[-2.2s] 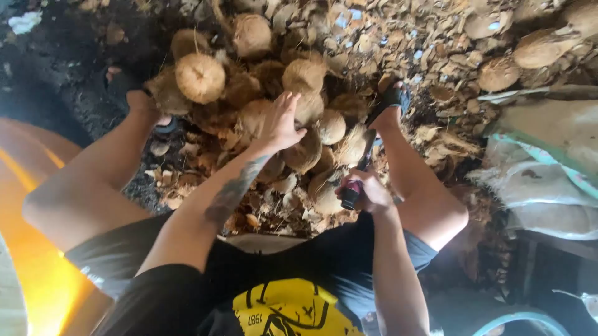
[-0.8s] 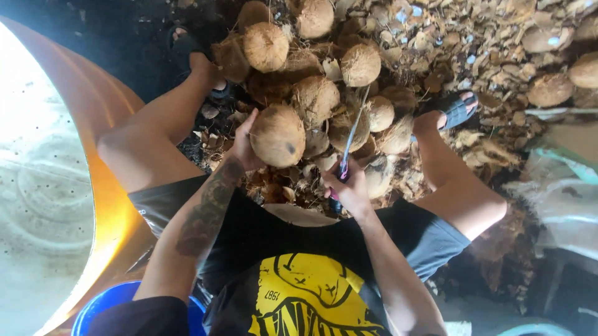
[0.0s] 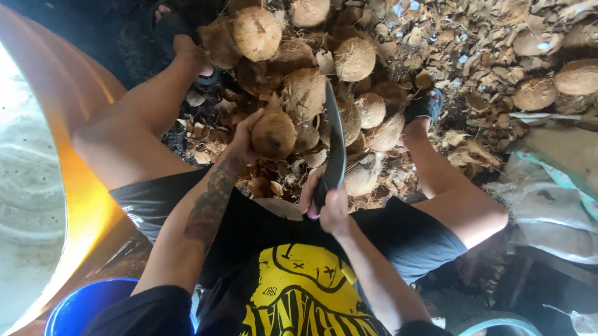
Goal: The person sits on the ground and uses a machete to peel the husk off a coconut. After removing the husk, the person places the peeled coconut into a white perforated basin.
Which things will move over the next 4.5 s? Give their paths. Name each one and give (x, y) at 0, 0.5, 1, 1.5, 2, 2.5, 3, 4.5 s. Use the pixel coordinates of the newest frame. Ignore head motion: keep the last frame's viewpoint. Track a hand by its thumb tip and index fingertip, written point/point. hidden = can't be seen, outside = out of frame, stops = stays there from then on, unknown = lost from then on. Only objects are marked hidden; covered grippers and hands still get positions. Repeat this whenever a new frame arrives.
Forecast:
brown coconut with a dark spot: (273, 133) (266, 126) (269, 124) (267, 126) (265, 127) (264, 128) (266, 129) (261, 123)
machete with a dark blade: (334, 149) (332, 171) (314, 155) (313, 159) (305, 163) (293, 168) (293, 161) (293, 160)
left hand: (266, 107)/(281, 117) (255, 95)/(267, 114) (254, 101)/(272, 103) (253, 103)/(270, 107) (251, 105)/(266, 107) (251, 106)/(268, 107) (256, 104)/(271, 108) (247, 102)/(263, 104)
right hand: (338, 194)/(310, 187) (295, 207)/(297, 209) (299, 191)/(292, 195) (304, 188)/(297, 185) (302, 187)/(296, 186) (295, 194)/(292, 194) (295, 187)/(294, 179) (288, 181)/(287, 173)

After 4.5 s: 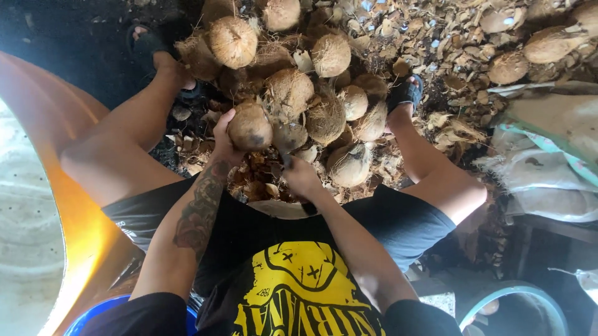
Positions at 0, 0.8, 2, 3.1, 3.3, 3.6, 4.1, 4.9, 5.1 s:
brown coconut with a dark spot: (249, 127) (252, 127) (245, 121) (253, 122) (253, 120) (259, 135) (256, 132) (251, 127) (251, 126)
machete with a dark blade: (286, 159) (287, 153) (281, 151) (293, 147) (285, 155) (293, 158) (322, 147) (313, 156) (298, 172)
left hand: (233, 107)/(249, 109) (232, 108)/(252, 108) (242, 117)/(244, 95) (255, 115)/(251, 93) (260, 115)/(245, 93) (237, 101)/(259, 107) (241, 105)/(260, 112) (227, 104)/(249, 107) (224, 98)/(253, 100)
right hand: (284, 180)/(281, 173) (287, 179)/(287, 181) (290, 188)/(284, 171) (294, 176)/(290, 170) (273, 173)/(269, 171) (285, 174)/(283, 173) (331, 187)/(302, 188) (294, 168)/(281, 179) (302, 164)/(295, 190)

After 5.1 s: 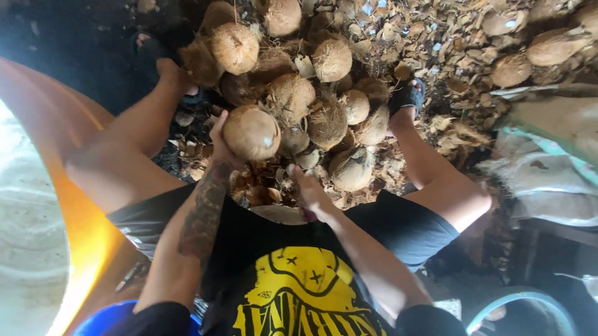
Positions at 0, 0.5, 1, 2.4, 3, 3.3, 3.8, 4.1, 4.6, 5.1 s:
machete with a dark blade: (299, 177) (285, 158) (321, 156) (282, 156) (312, 166) (303, 161) (300, 167) (325, 167) (307, 148) (295, 157)
left hand: (224, 106)/(253, 107) (236, 110)/(259, 116) (226, 116)/(246, 112) (230, 117)/(256, 119) (237, 118)/(252, 117) (234, 112)/(257, 112) (238, 115)/(254, 114) (246, 117)/(255, 123) (238, 114)/(252, 113) (230, 106)/(255, 102)
right hand: (302, 169)/(296, 196) (287, 180)/(285, 181) (311, 220)/(294, 203) (276, 171)/(281, 176) (291, 192)/(287, 187) (298, 187)/(296, 186) (295, 191)/(293, 194) (304, 188)/(295, 189) (292, 182)/(291, 184) (289, 188)/(288, 176)

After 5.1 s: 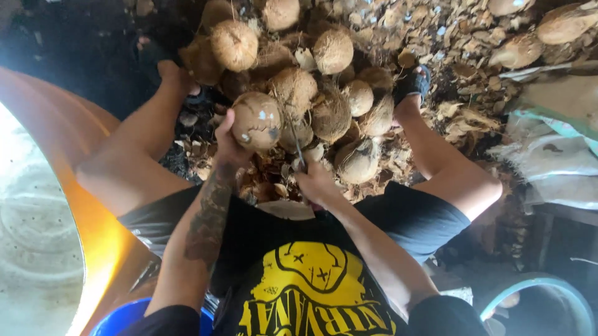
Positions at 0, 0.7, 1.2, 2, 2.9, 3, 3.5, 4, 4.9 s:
machete with a dark blade: (298, 151) (298, 156) (306, 172) (296, 156) (281, 150) (294, 162) (295, 164) (304, 174) (312, 165)
left hand: (231, 103)/(255, 98) (234, 110)/(257, 107) (226, 107)/(253, 104) (231, 110)/(253, 109) (239, 107)/(256, 112) (243, 108)/(259, 113) (234, 111)/(255, 107) (238, 108)/(253, 109) (232, 105)/(257, 102)
right hand: (293, 182)/(292, 171) (291, 181)/(290, 178) (297, 183)/(296, 184) (293, 182)/(289, 176) (298, 173)/(296, 180) (296, 184)/(297, 168) (292, 203)/(289, 197) (287, 188)/(287, 173) (305, 176)/(303, 176)

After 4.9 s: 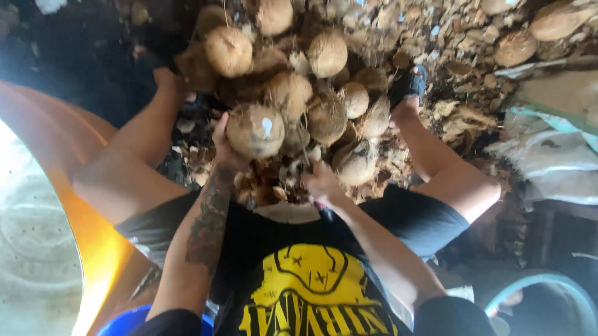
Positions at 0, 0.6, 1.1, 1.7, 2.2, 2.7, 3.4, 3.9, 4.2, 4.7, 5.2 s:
brown coconut with a dark spot: (255, 130) (253, 127) (249, 135) (247, 119) (252, 132) (255, 130) (251, 133) (250, 130) (254, 134) (253, 132) (250, 126)
machete with a dark blade: (308, 166) (287, 155) (342, 143) (302, 157) (305, 168) (298, 172) (291, 165) (281, 154) (308, 150) (291, 156) (302, 144)
left hand: (226, 107)/(251, 104) (231, 110)/(251, 108) (225, 114)/(247, 107) (206, 106)/(238, 96) (221, 105)/(250, 104) (227, 112)/(246, 113) (224, 106)/(244, 107) (228, 113)/(246, 114) (226, 109)/(252, 109) (231, 114)/(249, 115) (223, 112)/(242, 110)
right hand: (301, 178)/(299, 177) (292, 194)/(291, 188) (306, 184)/(312, 188) (295, 180)/(293, 181) (298, 182)/(293, 182) (289, 187)/(291, 180) (294, 189)/(289, 186) (289, 168)/(287, 181) (306, 174)/(300, 172) (299, 187)/(292, 182) (287, 190)/(280, 182)

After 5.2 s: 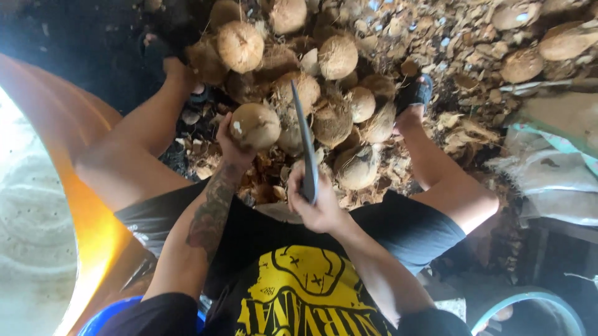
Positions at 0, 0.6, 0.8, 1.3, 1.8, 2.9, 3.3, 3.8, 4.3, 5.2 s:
brown coconut with a dark spot: (255, 127) (254, 130) (254, 128) (255, 130) (260, 132) (263, 127) (259, 127) (259, 124) (260, 122) (266, 139)
machete with a dark blade: (306, 147) (329, 151) (290, 162) (286, 158) (307, 166) (308, 164) (315, 182) (294, 154) (309, 165) (333, 150)
left hand: (230, 112)/(248, 111) (231, 110)/(251, 109) (231, 112)/(249, 112) (230, 107)/(250, 110) (234, 111)/(260, 113) (241, 110)/(265, 113) (233, 108)/(258, 108) (242, 109)/(259, 114) (238, 108)/(265, 108) (262, 120)/(269, 128)
right hand: (290, 192)/(283, 184) (305, 185)/(301, 182) (290, 190)/(288, 183) (293, 191)/(294, 171) (293, 173)/(294, 171) (301, 181)/(297, 178) (299, 179)/(298, 181) (294, 182)/(292, 180) (305, 170)/(304, 164) (310, 187)/(306, 187)

